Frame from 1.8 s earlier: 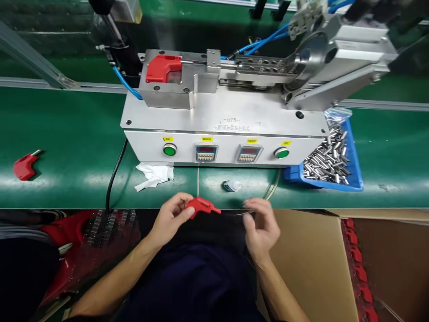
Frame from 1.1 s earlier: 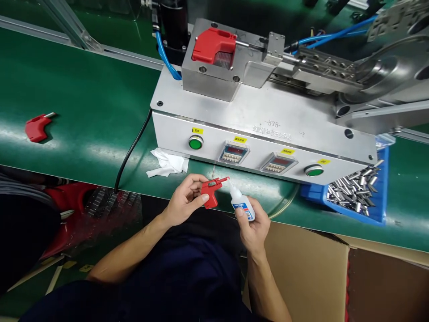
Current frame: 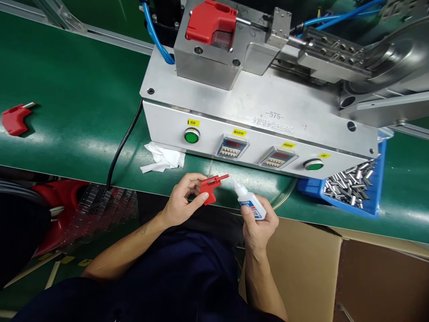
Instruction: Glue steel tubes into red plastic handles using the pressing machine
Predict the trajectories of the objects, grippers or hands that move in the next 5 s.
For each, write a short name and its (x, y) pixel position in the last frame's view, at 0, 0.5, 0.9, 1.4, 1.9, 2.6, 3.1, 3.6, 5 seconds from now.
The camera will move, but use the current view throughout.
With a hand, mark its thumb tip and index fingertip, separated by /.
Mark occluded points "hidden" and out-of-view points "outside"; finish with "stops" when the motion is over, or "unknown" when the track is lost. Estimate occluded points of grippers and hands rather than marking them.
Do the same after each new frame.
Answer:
red plastic handle: (210, 21) (210, 21) (210, 21) (210, 21) (210, 21) (210, 21) (210, 21) (210, 21) (295, 107)
red plastic handle: (209, 188) (211, 190) (211, 189) (211, 190) (210, 187) (198, 189) (202, 188) (210, 184) outside
small white glue bottle: (249, 201) (253, 202) (254, 202) (253, 202) (261, 196) (255, 201) stops
left hand: (209, 193)/(206, 180) (209, 195)/(208, 181) (209, 194)/(208, 181) (209, 194)/(208, 181) (210, 191)/(208, 179) (198, 187)/(195, 174) (201, 188)/(197, 173) (209, 186)/(210, 175) (207, 1)/outside
right hand: (242, 200)/(242, 199) (251, 197)/(245, 208) (251, 197)/(247, 209) (251, 197)/(247, 210) (255, 196)/(254, 191) (271, 213)/(276, 197) (345, 191)/(337, 188) (381, 50)/(356, 61) (308, 116)/(299, 106)

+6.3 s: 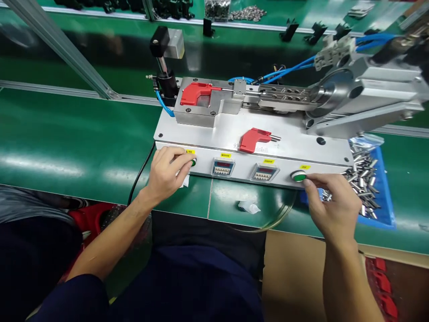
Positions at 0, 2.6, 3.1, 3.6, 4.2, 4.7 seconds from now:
red plastic handle: hidden hidden hidden outside (198, 207) (200, 196)
right hand: (306, 178)/(304, 176) outside outside outside (248, 224)/(270, 211) (245, 213)/(249, 208)

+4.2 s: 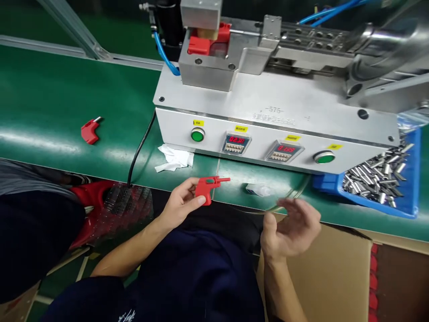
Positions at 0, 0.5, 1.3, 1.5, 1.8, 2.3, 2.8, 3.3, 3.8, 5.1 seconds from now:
red plastic handle: (206, 188) (208, 177) (209, 186) (209, 186) (209, 186) (209, 186) (210, 189) (210, 193) (210, 191) (217, 184)
small white glue bottle: (259, 190) (268, 193) (254, 189) (254, 189) (255, 190) (254, 190) (265, 188) (268, 194) stops
left hand: (207, 197)/(209, 186) (211, 184)/(209, 169) (212, 188)/(207, 185) (212, 188)/(207, 185) (212, 189)/(207, 186) (213, 190)/(207, 186) (212, 191)/(208, 187) (214, 192)/(208, 186) (213, 190)/(209, 185) (217, 188)/(217, 184)
right hand: (262, 209)/(293, 196) (259, 196)/(263, 191) (247, 183)/(251, 183) (247, 183)/(250, 182) (247, 185)/(250, 183) (247, 185)/(250, 183) (256, 188)/(265, 185) (342, 199)/(336, 193) (409, 162)/(399, 176) (225, 30)/(217, 40)

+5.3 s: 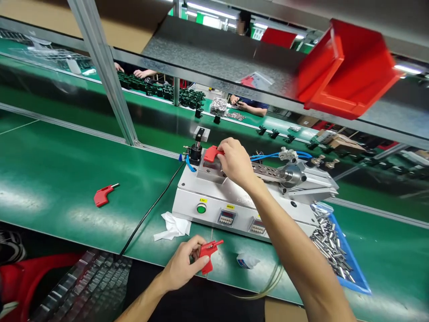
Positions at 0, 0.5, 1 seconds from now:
red plastic handle: (212, 154) (249, 191) (248, 192)
red plastic handle: (207, 254) (207, 252) (217, 156)
left hand: (208, 256)/(206, 253) (209, 252)/(205, 247) (216, 156)/(219, 148)
right hand: (221, 153)/(216, 154) (256, 194)/(254, 190) (251, 192)/(251, 189)

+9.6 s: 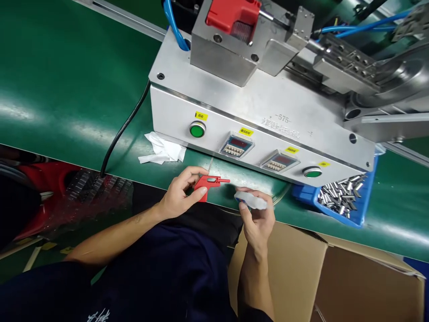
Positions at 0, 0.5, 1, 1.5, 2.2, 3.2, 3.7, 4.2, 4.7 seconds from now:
red plastic handle: (206, 185) (205, 183) (206, 184) (206, 184) (206, 184) (199, 182) (203, 182) (202, 179) (210, 177)
left hand: (206, 187)/(206, 174) (207, 185)/(206, 174) (207, 187)/(207, 174) (207, 187)/(207, 174) (207, 187)/(207, 175) (203, 182)/(197, 168) (208, 181)/(202, 168) (206, 179)/(205, 167) (210, 175)/(212, 166)
right hand: (241, 198)/(246, 193) (249, 198)/(246, 204) (246, 196)/(246, 206) (245, 197)/(246, 207) (243, 196)/(244, 207) (245, 208)/(251, 198) (343, 196)/(331, 188) unknown

